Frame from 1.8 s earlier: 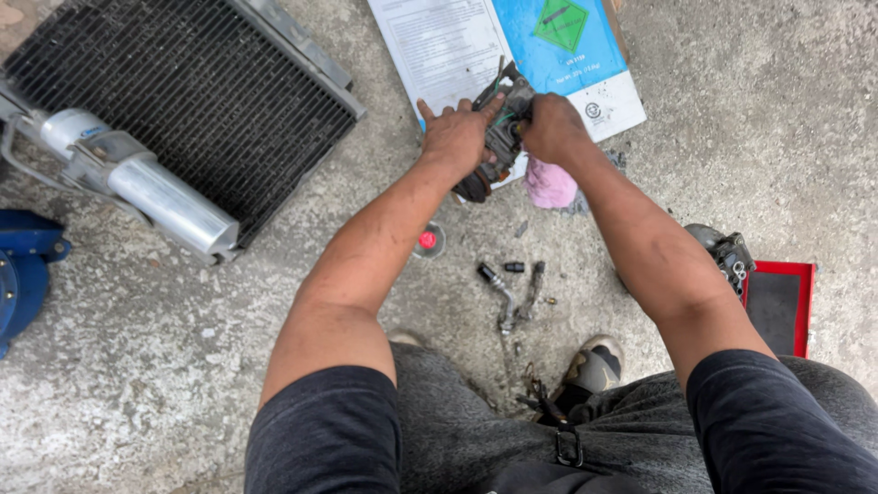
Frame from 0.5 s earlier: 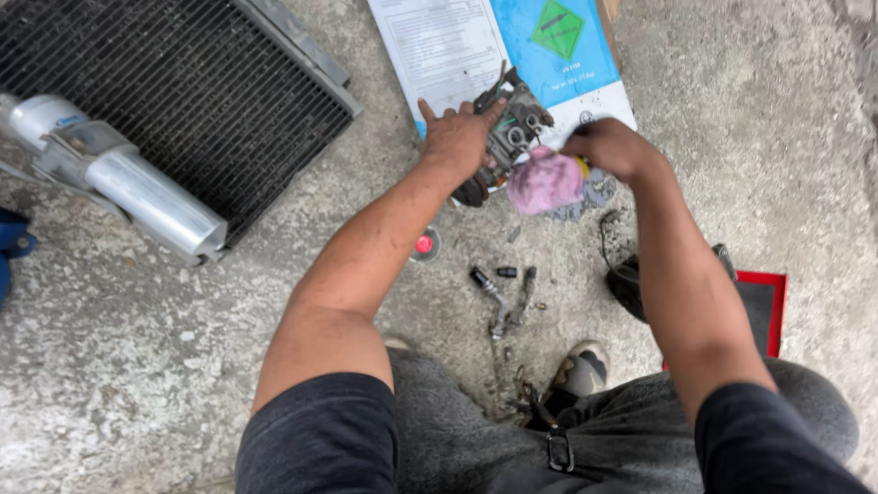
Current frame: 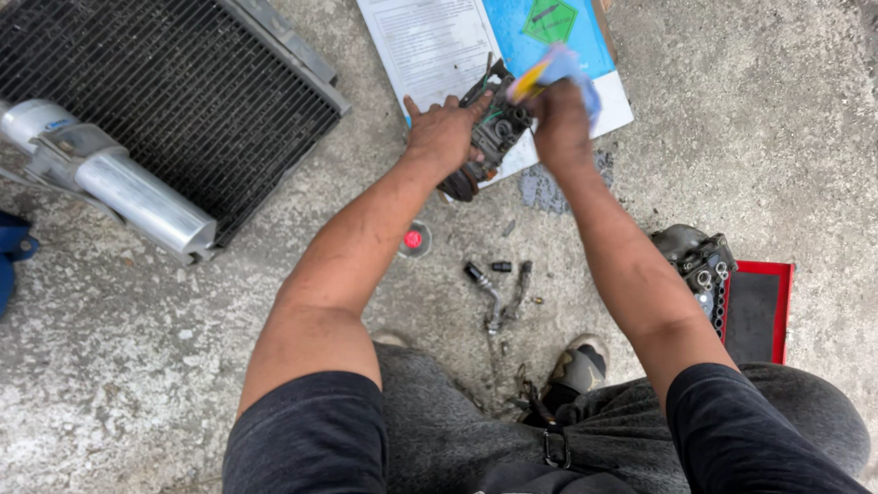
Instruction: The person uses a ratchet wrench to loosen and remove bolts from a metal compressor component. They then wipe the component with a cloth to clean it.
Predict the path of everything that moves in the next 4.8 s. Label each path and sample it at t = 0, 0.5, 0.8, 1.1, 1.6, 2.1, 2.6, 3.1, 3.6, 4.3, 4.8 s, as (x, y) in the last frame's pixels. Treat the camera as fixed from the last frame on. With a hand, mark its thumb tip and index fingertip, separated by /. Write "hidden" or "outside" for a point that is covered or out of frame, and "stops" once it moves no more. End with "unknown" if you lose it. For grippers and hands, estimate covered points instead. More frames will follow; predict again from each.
pink, blue and yellow cloth: (562, 75) (576, 112) (570, 94) (524, 124) (566, 122) (533, 155) (555, 174) (562, 144) (527, 117) (543, 189) (514, 121)
right hand: (535, 107)/(535, 95) (611, 71)/(610, 81) (563, 102)/(569, 79) (542, 136)/(522, 112) (556, 112)/(556, 91) (534, 140)/(530, 127) (540, 132)/(537, 119) (527, 116)/(524, 107) (549, 153)/(512, 131) (532, 141)/(533, 134) (509, 142)/(511, 123)

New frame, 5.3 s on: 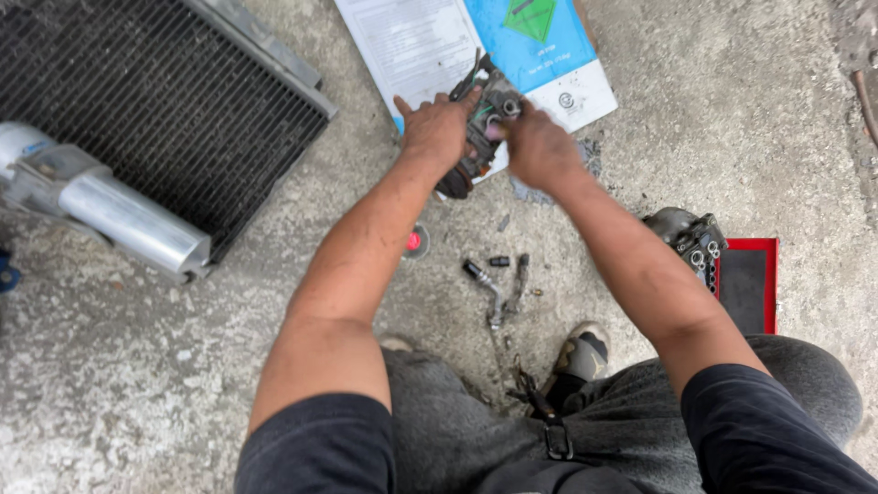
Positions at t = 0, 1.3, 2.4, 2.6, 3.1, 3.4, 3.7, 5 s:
pink, blue and yellow cloth: (499, 133) (448, 109) (439, 119) (437, 112) (428, 117) (438, 101) (429, 96) (413, 111)
metal compressor with green wire: (479, 128) (484, 116) (456, 131) stops
left hand: (468, 155)/(476, 88) (475, 151)/(484, 126) (461, 143)/(448, 118) (466, 130)/(451, 117) (451, 135)/(438, 116) (474, 140)/(472, 125) (466, 135)/(463, 133) (465, 139)/(452, 125)
right hand: (511, 137)/(508, 121) (518, 65)/(518, 62) (488, 93)/(484, 90) (484, 105)/(481, 96) (484, 108)/(483, 108) (483, 108)/(482, 106) (484, 109)/(485, 109) (483, 111)/(489, 121)

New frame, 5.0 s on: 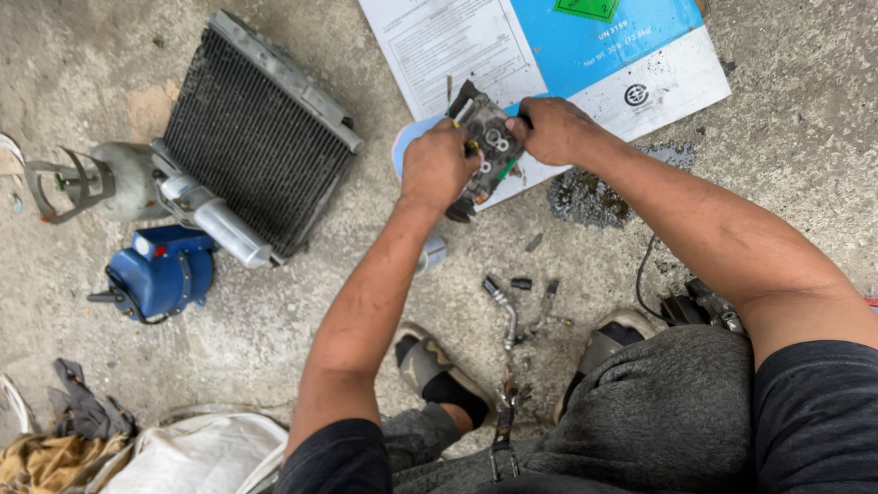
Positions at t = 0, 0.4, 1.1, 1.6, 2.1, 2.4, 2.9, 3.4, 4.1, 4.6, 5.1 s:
pink, blue and yellow cloth: (418, 139) (423, 135) (422, 134) (415, 138) (412, 150) (412, 141) (448, 218) (456, 205) (444, 166) (483, 220) (564, 169)
left hand: (477, 160)/(466, 145) (466, 170)/(458, 148) (465, 163)/(459, 154) (469, 161)/(463, 154) (470, 155)/(460, 149) (468, 161)/(460, 151) (456, 177)/(437, 178) (467, 165)/(451, 160) (449, 151)/(442, 143) (430, 194)/(424, 197) (524, 170)/(474, 133)
right hand: (509, 123)/(528, 129) (507, 125)/(525, 130) (507, 123)/(525, 128) (504, 124)/(523, 127) (502, 127)/(524, 133) (500, 128)/(521, 130) (503, 124)/(526, 131) (505, 121)/(527, 130) (502, 127)/(527, 129) (464, 203)/(468, 157) (522, 137)/(527, 118)

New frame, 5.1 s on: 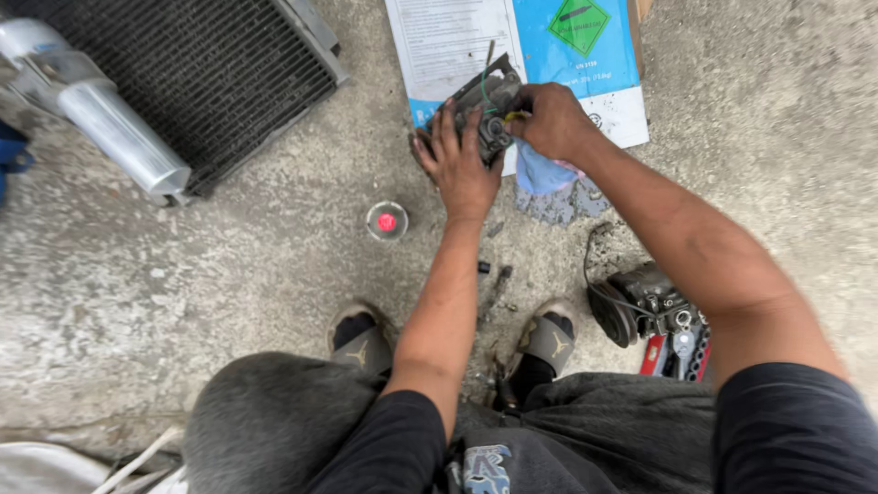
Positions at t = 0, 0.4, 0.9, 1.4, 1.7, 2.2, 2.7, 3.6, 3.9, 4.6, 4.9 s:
pink, blue and yellow cloth: (540, 165) (525, 147) (545, 199) (554, 110) (547, 113) (535, 118) (539, 118) (536, 123) (547, 175) (539, 182) (554, 174)
left hand: (504, 158)/(477, 107) (508, 144)/(492, 110) (512, 148)/(502, 114) (521, 163)/(503, 114) (516, 153)/(501, 112) (518, 156)/(504, 114) (514, 151)/(505, 113) (514, 148)/(503, 112) (524, 162)/(503, 113) (507, 149)/(501, 111) (517, 156)/(501, 108)
right hand: (513, 127)/(516, 111) (515, 140)/(520, 130) (524, 139)/(534, 133) (550, 112)/(550, 108) (528, 136)/(533, 132) (523, 154)/(521, 129) (521, 165)/(523, 126) (519, 159)/(530, 132) (557, 126)/(558, 121) (534, 143)/(532, 137) (561, 128)/(566, 129)

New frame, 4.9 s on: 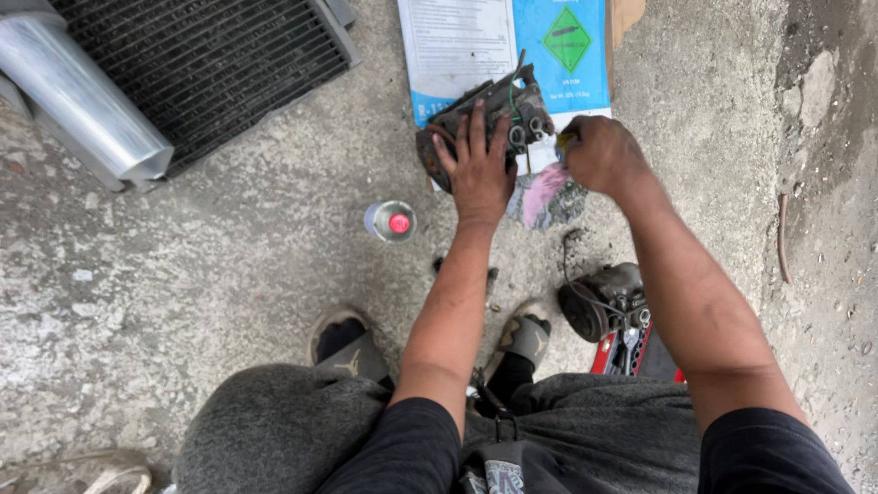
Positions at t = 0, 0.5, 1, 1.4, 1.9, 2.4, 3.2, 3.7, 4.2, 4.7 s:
pink, blue and yellow cloth: (547, 184) (519, 183) (567, 107) (535, 116) (539, 114) (538, 118) (575, 168) (535, 109) (552, 157) (509, 220)
right hand: (561, 142)/(560, 142) (526, 144)/(517, 137) (569, 132)/(575, 111) (539, 157)/(532, 126) (524, 162)/(536, 114) (507, 170)/(535, 117) (585, 137)/(591, 137) (544, 148)/(534, 127) (564, 149)/(555, 131) (531, 199)/(520, 186)

